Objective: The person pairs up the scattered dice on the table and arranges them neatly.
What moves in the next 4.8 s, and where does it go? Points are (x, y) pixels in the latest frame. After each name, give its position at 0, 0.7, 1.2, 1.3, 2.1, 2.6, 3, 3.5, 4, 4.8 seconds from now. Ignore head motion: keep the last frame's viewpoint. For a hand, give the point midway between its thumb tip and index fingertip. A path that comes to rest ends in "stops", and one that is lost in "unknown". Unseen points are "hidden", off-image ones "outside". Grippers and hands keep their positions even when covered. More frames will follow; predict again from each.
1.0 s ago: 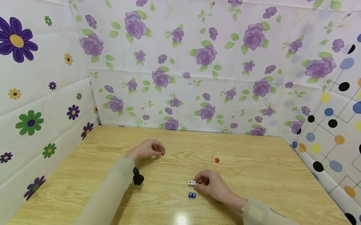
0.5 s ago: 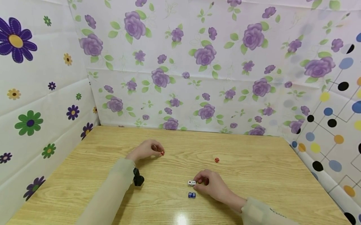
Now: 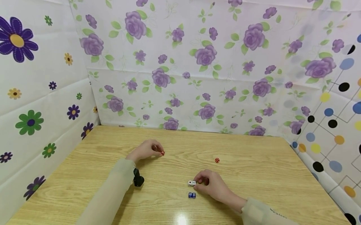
red die with white pips: (163, 153) (168, 157) (176, 163) (178, 164) (187, 171) (189, 172) stops
left hand: (162, 153) (167, 157) (174, 163) (176, 164) (185, 170) (187, 171) stops

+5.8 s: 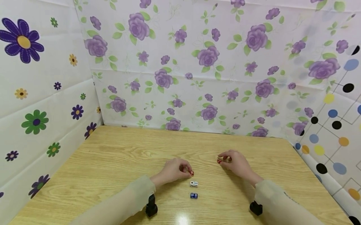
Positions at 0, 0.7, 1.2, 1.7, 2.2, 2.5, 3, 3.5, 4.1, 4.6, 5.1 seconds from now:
red die with white pips: (219, 161) (219, 162) (213, 165) (205, 170) (199, 173) (198, 173) stops
right hand: (216, 158) (216, 160) (210, 164) (202, 170) (197, 173) (196, 173) stops

